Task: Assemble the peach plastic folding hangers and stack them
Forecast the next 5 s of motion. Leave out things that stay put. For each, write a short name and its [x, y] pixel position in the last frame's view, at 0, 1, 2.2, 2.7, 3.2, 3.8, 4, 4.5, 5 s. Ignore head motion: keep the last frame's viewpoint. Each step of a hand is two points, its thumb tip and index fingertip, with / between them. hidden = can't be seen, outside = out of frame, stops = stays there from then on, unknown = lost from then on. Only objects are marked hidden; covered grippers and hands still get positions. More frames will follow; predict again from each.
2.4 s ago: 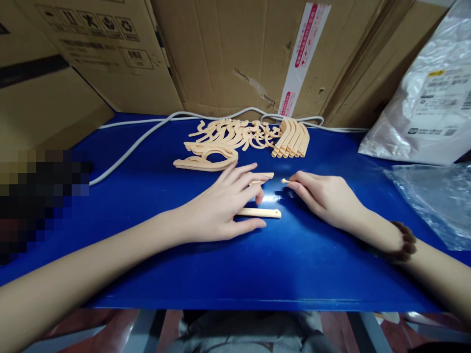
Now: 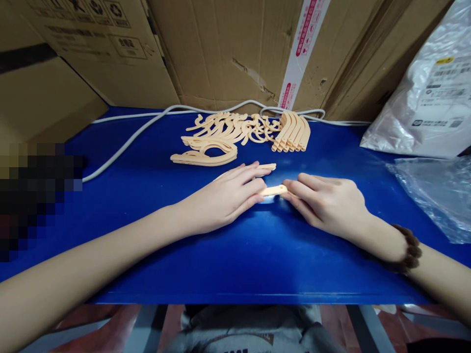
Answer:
small peach hanger clip: [290, 188] [294, 189] [290, 191] [296, 193] [298, 193] [297, 191] [296, 192] [292, 194] [294, 198]
right hand: [286, 197]/[286, 189] [281, 193]/[285, 202] [284, 197]/[291, 194] [281, 193]/[294, 207] [281, 193]/[297, 208] [282, 195]/[297, 204] [283, 196]/[298, 203] stops

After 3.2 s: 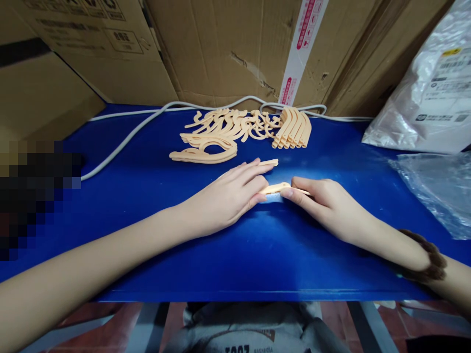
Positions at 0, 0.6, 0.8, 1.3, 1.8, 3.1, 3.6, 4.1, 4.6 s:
peach folding hanger: [257, 179] [257, 180] [257, 181] [257, 183] [258, 184] [260, 197] [256, 196] [258, 190] [258, 196]
small peach hanger clip: [300, 190] [298, 188] [298, 189] [294, 191] [296, 196] [303, 219] [299, 220] [282, 184] [275, 195]
left hand: [264, 197]/[267, 193] [264, 198]/[266, 194] [264, 200]/[265, 195] [263, 201]/[264, 196] [264, 203]/[264, 199] [267, 210]/[265, 204] [256, 190]/[269, 171] [253, 183]/[264, 168] [259, 183]/[264, 167]
right hand: [283, 191]/[298, 205] [283, 192]/[299, 202] [285, 193]/[300, 201] [286, 195]/[301, 194] [286, 199]/[301, 197] [286, 224]/[310, 223] [280, 243]/[301, 223] [284, 213]/[283, 182] [281, 225]/[277, 202]

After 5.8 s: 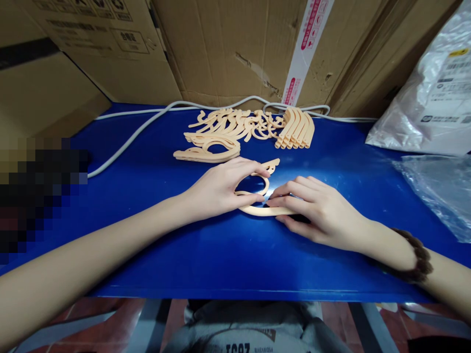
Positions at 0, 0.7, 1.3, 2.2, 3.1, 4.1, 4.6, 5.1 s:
peach folding hanger: [262, 193] [260, 190] [268, 187] [273, 193] [271, 180] [262, 163] [211, 136] [211, 142]
small peach hanger clip: hidden [279, 191] [286, 177] [254, 198] [250, 187] [235, 171] hidden hidden
left hand: [263, 196]/[268, 179] [251, 177]/[271, 175] [248, 177]/[270, 167] [267, 214]/[275, 164] [261, 199]/[272, 156] [246, 183]/[261, 143] [206, 151]/[205, 119] [206, 157]/[209, 128]
right hand: [281, 216]/[269, 208] [287, 203]/[277, 199] [295, 186]/[287, 180] [287, 195]/[284, 169] [296, 176]/[301, 188] [311, 165]/[290, 173] [286, 204]/[275, 182] [287, 204]/[275, 182]

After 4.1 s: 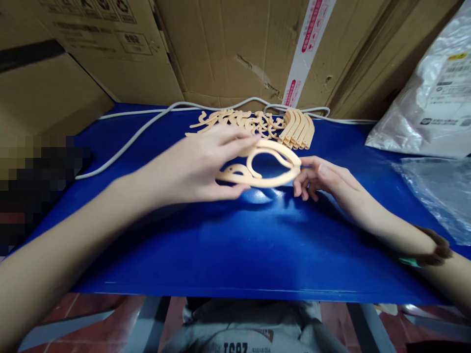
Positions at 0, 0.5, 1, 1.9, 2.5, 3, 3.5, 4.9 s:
peach folding hanger: [262, 164] [213, 136] [212, 142] [212, 143] [212, 143] [212, 142] hidden [212, 142]
left hand: [246, 183]/[262, 143] [207, 151]/[207, 120] [207, 157]/[211, 128] [205, 157]/[211, 129] [207, 156]/[213, 127] [207, 161]/[209, 124] unknown
right hand: [311, 166]/[290, 174] [286, 204]/[275, 183] stops

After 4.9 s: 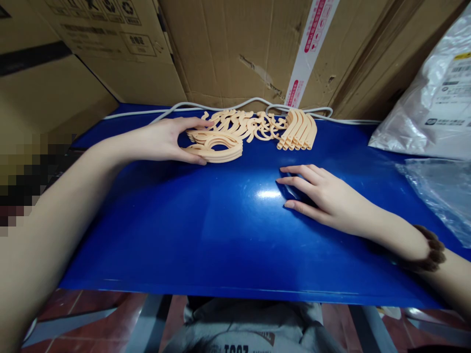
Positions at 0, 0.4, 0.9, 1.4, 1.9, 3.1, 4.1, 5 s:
right hand: [287, 205]/[277, 183] [288, 205]/[276, 183] [288, 205]/[277, 183] [287, 205]/[276, 183] [287, 205]/[276, 183] [288, 205]/[277, 183] [286, 201]/[275, 180] [272, 115]/[286, 120]

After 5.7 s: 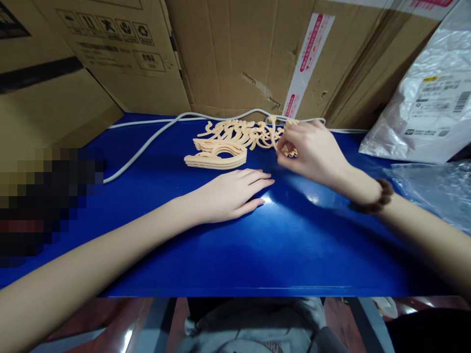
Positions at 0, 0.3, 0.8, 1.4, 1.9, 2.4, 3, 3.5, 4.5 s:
peach hanger hook: [274, 136] [275, 175] [273, 195] [278, 195] [281, 184] [280, 175] [281, 176] [281, 178] [278, 180]
curved peach hanger arm: hidden hidden [310, 140] [308, 140] [304, 182] [305, 192] [275, 209] [274, 210] [267, 215]
curved peach hanger arm: hidden hidden hidden hidden [310, 140] [310, 140] [310, 140] [312, 142] [283, 195]
left hand: [265, 200]/[273, 183] [266, 199]/[265, 189] [263, 193]/[265, 190] [264, 196]/[261, 196] [264, 188]/[262, 187] [264, 180]/[262, 179] stops
right hand: [280, 150]/[281, 152] [289, 183]/[291, 183] [281, 200]/[279, 198] [305, 157]/[303, 146] [301, 174]/[298, 172] [306, 173]/[316, 175] [307, 162]/[307, 152] [307, 163]/[308, 160] [289, 213]/[283, 211]

